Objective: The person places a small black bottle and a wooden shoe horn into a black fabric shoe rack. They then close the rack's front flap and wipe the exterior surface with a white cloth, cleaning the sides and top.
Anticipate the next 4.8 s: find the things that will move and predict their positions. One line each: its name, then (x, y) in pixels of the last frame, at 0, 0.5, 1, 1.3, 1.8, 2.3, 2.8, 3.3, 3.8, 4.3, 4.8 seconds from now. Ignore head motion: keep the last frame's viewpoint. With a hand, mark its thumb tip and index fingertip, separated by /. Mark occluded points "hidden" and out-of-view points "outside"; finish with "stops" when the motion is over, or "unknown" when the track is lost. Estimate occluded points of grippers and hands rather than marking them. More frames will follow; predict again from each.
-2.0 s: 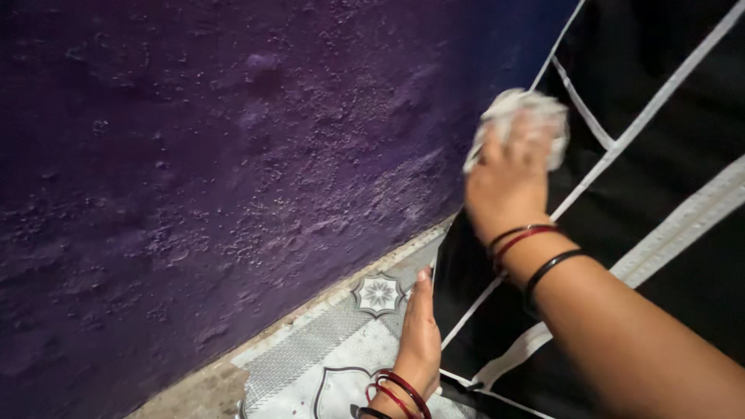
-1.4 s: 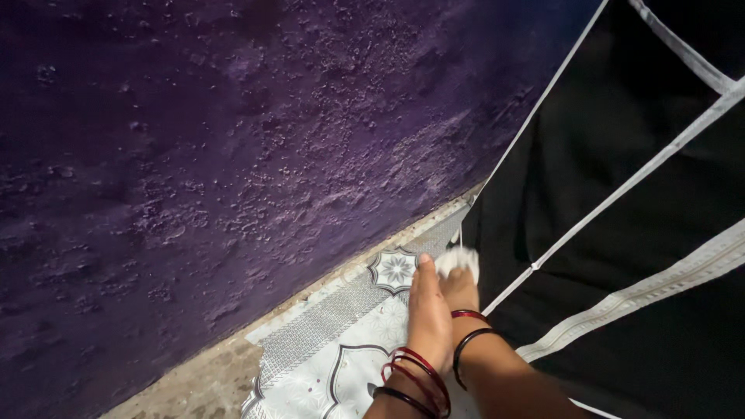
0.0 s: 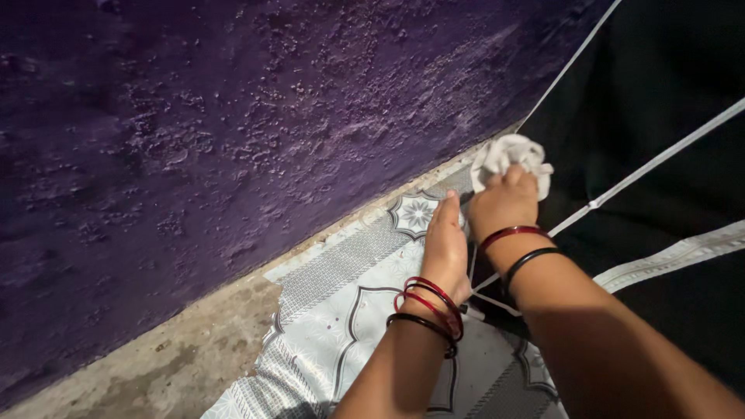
white cloth: (512, 163) (543, 209) outside outside hidden outside hidden hidden hidden hidden hidden
left hand: (449, 197)/(460, 197) (533, 181)/(513, 166) (718, 320)/(739, 203) outside unknown
right hand: (484, 210)/(491, 205) (507, 280)/(498, 265) outside outside unknown

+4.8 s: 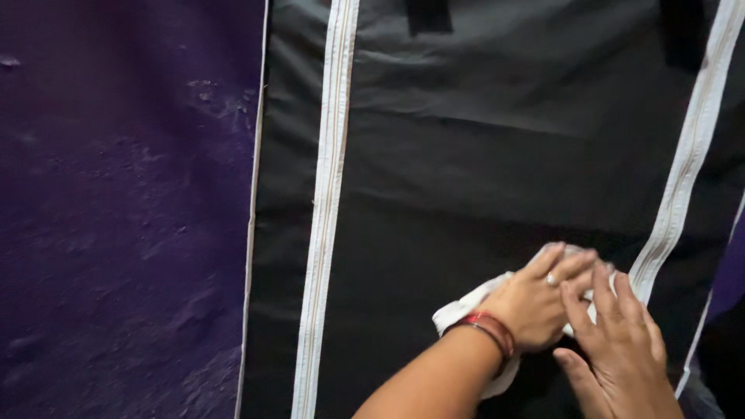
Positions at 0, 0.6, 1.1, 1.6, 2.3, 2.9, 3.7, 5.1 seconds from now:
white cloth: (512, 305) (458, 280) (549, 334) (459, 384) (501, 239) (462, 417) (535, 254) (555, 144)
left hand: (575, 319)/(605, 282) (451, 284)/(463, 262) (581, 341)/(595, 299) (457, 396)/(473, 384) (489, 246)/(490, 227) (499, 391)/(517, 370) (483, 239)/(504, 254) (464, 226)/(481, 144)
right hand: (556, 351)/(567, 287) (503, 375)/(512, 312) (540, 381)/(549, 316) (495, 391)/(502, 331) (481, 379)/(507, 310) (494, 394)/(515, 339) (532, 286)/(549, 236) (518, 212)/(502, 157)

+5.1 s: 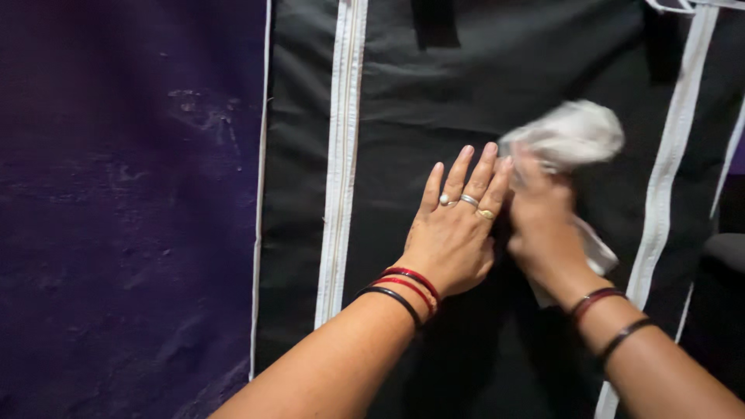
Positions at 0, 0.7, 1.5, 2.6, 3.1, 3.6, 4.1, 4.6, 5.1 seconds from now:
white cloth: (565, 157) (693, 130) (714, 208) (673, 386) outside (651, 389) outside outside outside
left hand: (485, 241)/(504, 160) (621, 205)/(668, 140) (651, 258)/(677, 200) (621, 416)/(640, 374) outside (645, 378)/(657, 341) outside outside outside
right hand: (529, 222)/(513, 170) (704, 91)/outside (664, 241)/(670, 205) outside/(634, 386) outside (634, 405)/(649, 358) outside outside outside

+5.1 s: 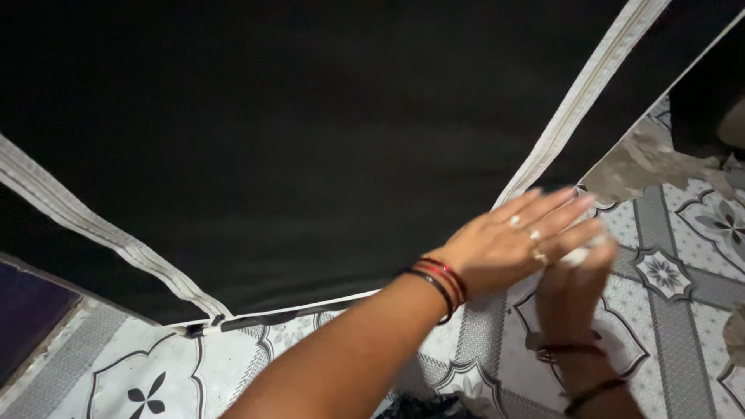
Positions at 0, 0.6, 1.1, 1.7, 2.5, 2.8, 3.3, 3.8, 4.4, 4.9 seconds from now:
white cloth: (579, 250) (519, 219) (483, 276) (705, 39) outside hidden hidden hidden outside outside
left hand: (538, 240)/(598, 215) (479, 241)/(526, 214) (449, 284)/(477, 262) (453, 53)/outside unknown
right hand: (558, 231)/(578, 223) (503, 249)/(517, 223) (498, 295)/(488, 275) (725, 86)/outside outside unknown

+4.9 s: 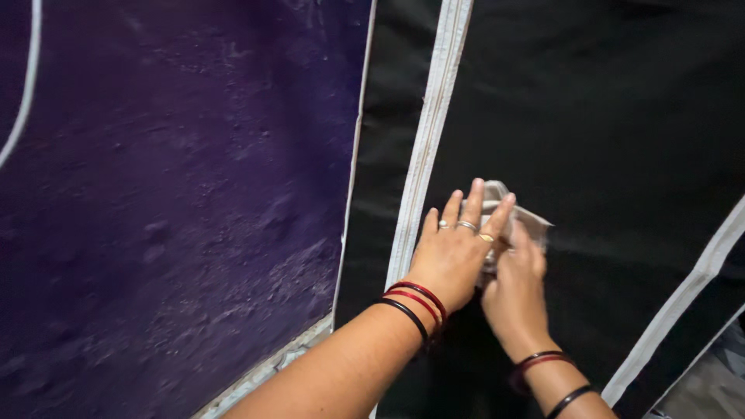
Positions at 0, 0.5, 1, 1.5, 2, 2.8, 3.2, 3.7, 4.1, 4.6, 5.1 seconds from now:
white cloth: (510, 223) (485, 244) (556, 267) (503, 268) (359, 300) (280, 325) (262, 350) (271, 382) (274, 378) (332, 351) (643, 385)
left hand: (475, 259)/(507, 194) (467, 215)/(466, 193) (535, 219)/(547, 217) (481, 219)/(456, 173) (328, 252)/(323, 194) (264, 307)/(275, 283) (256, 354)/(258, 333) (263, 389)/(265, 370) (267, 388)/(269, 368) (322, 375)/(321, 353) (609, 397)/(622, 349)
right hand: (500, 275)/(493, 246) (501, 264)/(509, 206) (560, 287)/(586, 206) (520, 338)/(514, 232) (368, 360)/(386, 222) (270, 349)/(279, 290) (261, 368)/(264, 333) (275, 400)/(280, 372) (279, 396)/(282, 368) (325, 383)/(336, 359) outside/(663, 401)

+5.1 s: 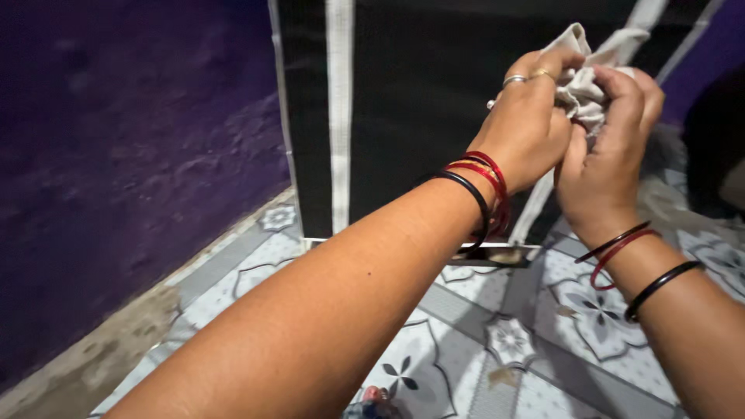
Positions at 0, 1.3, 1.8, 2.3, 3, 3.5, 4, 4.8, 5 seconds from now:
white cloth: (585, 84) outside outside (664, 227) (681, 293) (675, 293) outside outside outside
left hand: (551, 110)/(571, 55) outside (744, 254)/outside (630, 233)/(665, 215) (657, 292)/(686, 278) (662, 291)/(677, 288) outside outside outside
right hand: (581, 131)/(600, 87) outside outside (654, 243)/(672, 233) (668, 304)/(690, 301) (666, 303)/(682, 297) outside outside outside

